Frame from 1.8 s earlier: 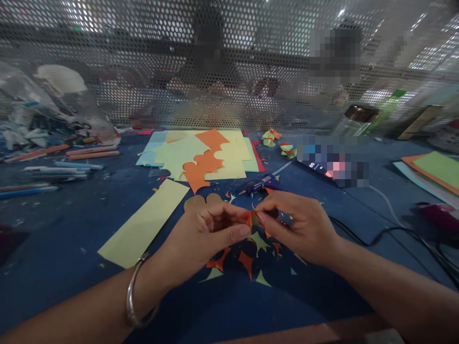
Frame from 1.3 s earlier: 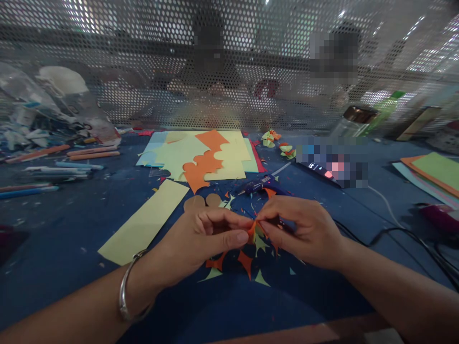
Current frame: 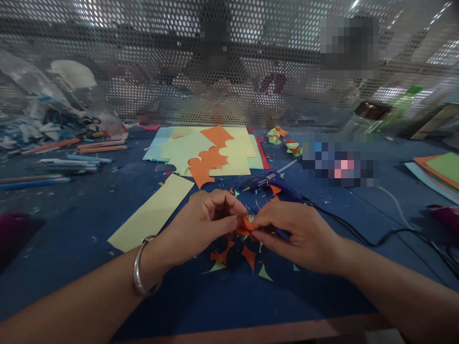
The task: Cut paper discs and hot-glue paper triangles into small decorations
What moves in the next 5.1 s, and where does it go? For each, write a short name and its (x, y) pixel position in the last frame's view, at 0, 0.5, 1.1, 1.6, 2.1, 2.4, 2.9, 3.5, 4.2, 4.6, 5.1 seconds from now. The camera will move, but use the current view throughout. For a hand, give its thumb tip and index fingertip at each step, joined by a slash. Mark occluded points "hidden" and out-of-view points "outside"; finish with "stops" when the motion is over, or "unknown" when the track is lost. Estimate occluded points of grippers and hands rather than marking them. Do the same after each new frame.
small folded orange paper decoration: (246, 226) (248, 227) (241, 221) (232, 214) (233, 211) (234, 212) (234, 212) (233, 213) (234, 214) (238, 205) (242, 201)
blue hot glue gun: (270, 180) (270, 180) (271, 179) (273, 176) (267, 177) (267, 177) (267, 177) (268, 178) (269, 177) (267, 177) (260, 185)
left hand: (246, 218)/(243, 218) (245, 225)/(241, 228) (238, 215)/(232, 220) (235, 209)/(224, 215) (232, 206)/(224, 211) (234, 207)/(224, 213) (232, 207)/(224, 213) (233, 207)/(225, 214) (234, 207)/(226, 213) (234, 200)/(226, 205) (237, 200)/(229, 205)
right hand: (257, 235)/(253, 234) (256, 233)/(253, 230) (274, 191)/(280, 182) (281, 186)/(285, 176) (282, 190)/(287, 182) (281, 190)/(287, 186) (283, 192)/(290, 192) (283, 191)/(291, 191) (284, 190)/(291, 189) (275, 187)/(285, 185) (258, 202)/(259, 198)

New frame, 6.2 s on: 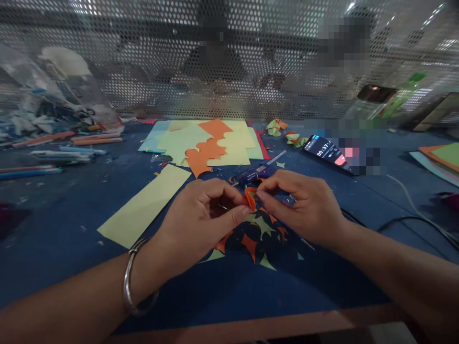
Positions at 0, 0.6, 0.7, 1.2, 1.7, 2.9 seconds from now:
small folded orange paper decoration: (250, 199) (246, 199) (246, 199) (255, 187) (249, 217) (243, 218)
left hand: (251, 208)/(244, 212) (245, 206)/(223, 199) (246, 206)/(225, 200) (225, 174)/(213, 173) (208, 165)/(206, 150) (210, 171)/(210, 163)
right hand: (261, 193)/(261, 201) (254, 204)/(255, 209) (255, 203)/(256, 208) (261, 191)/(267, 197) (259, 220)/(266, 226) (281, 183)/(281, 178)

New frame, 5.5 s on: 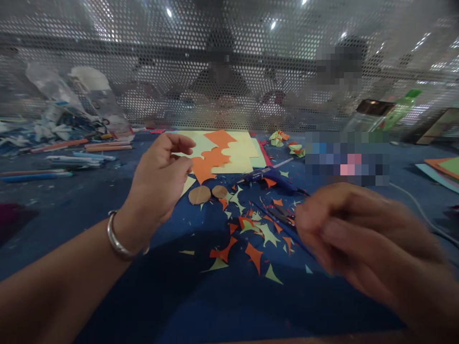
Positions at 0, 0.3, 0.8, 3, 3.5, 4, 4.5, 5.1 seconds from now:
orange paper sheet with scalloped edge: (212, 156) (212, 156) (212, 156) (212, 156) (215, 144) (219, 128) (225, 107) (216, 99)
pale green paper sheet with round cutouts: (198, 145) (198, 145) (198, 145) (139, 165) (144, 165) stops
left hand: (192, 166)/(193, 147) (176, 171)/(176, 168) (183, 191)/(177, 176) (156, 153)/(147, 136) unknown
right hand: (323, 246)/(306, 240) (290, 171)/(289, 182) (283, 176)/(283, 183) (273, 190)/(272, 192) (276, 183)/(274, 185) (271, 184)/(270, 185) (261, 172)/(254, 174) (256, 166)/(267, 180)

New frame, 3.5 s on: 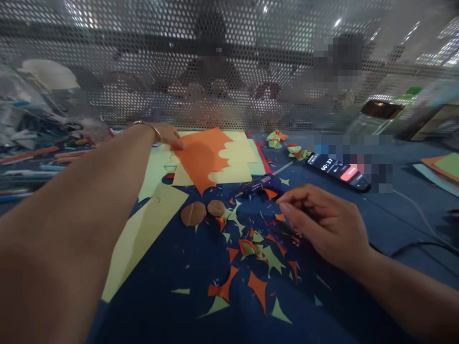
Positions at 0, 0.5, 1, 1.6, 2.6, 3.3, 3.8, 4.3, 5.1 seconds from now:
orange paper sheet with scalloped edge: (207, 168) (212, 155) (220, 132) (200, 123) (170, 161) stops
yellow paper strip: (143, 236) (143, 236) (143, 236) (143, 236) (143, 236) (125, 240) (192, 254) (214, 294) (201, 330)
dark red-handled scissors: hidden hidden hidden hidden hidden (324, 273) (303, 241) (286, 215) (269, 248)
right hand: (283, 206)/(280, 207) (277, 207)/(275, 206) (269, 204)/(258, 199) (261, 194)/(274, 207) (269, 217)/(265, 217) (281, 233)/(287, 236) (309, 246)/(314, 248) (281, 229)/(285, 223) (258, 241)/(263, 248)

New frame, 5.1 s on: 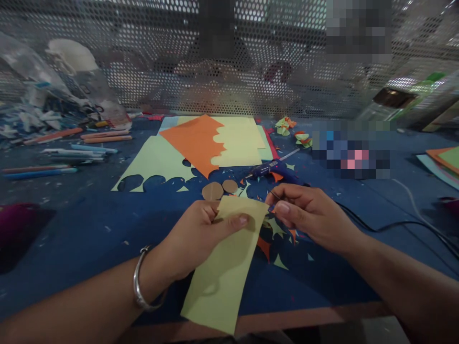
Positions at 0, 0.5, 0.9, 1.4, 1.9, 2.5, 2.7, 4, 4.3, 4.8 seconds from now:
yellow paper strip: (224, 263) (221, 263) (221, 265) (221, 266) (220, 268) (221, 272) (221, 272) (225, 277) (226, 279) (226, 282)
dark red-handled scissors: (280, 206) (278, 212) (278, 214) (278, 215) (278, 216) (277, 216) (277, 216) (276, 219) stops
left hand: (254, 219)/(248, 231) (249, 218)/(246, 230) (251, 220)/(248, 234) (251, 222)/(246, 234) (252, 224)/(245, 239) (255, 228)/(249, 243) (256, 227)/(249, 242) (255, 226)/(251, 243) (255, 226)/(254, 243) (257, 230)/(255, 245)
right hand: (269, 204)/(271, 214) (266, 219)/(278, 226) (266, 219)/(276, 228) (266, 220)/(277, 230) (266, 223)/(283, 231) (265, 222)/(283, 232) (265, 222)/(283, 233) (263, 225)/(283, 236) stops

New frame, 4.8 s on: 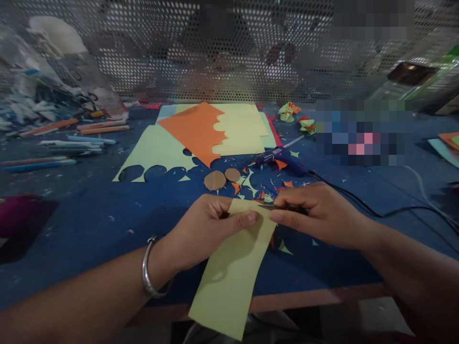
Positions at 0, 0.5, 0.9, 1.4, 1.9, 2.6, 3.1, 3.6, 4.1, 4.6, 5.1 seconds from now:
yellow paper strip: (232, 267) (234, 269) (235, 272) (236, 274) (236, 276) (230, 275) (243, 277) (245, 279) (243, 280) (246, 283) hidden
left hand: (262, 216)/(260, 231) (265, 219)/(262, 237) (266, 221)/(261, 239) (268, 224)/(261, 244) (267, 226)/(262, 242) (263, 217)/(257, 231) (262, 217)/(262, 237) (265, 218)/(261, 241) (263, 220)/(249, 245) (266, 223)/(263, 243) unknown
right hand: (268, 215)/(290, 224) (267, 216)/(291, 226) (266, 218)/(291, 226) (266, 219)/(294, 226) (265, 220)/(292, 228) (265, 221)/(293, 228) (265, 220)/(294, 226) (266, 222)/(291, 227) stops

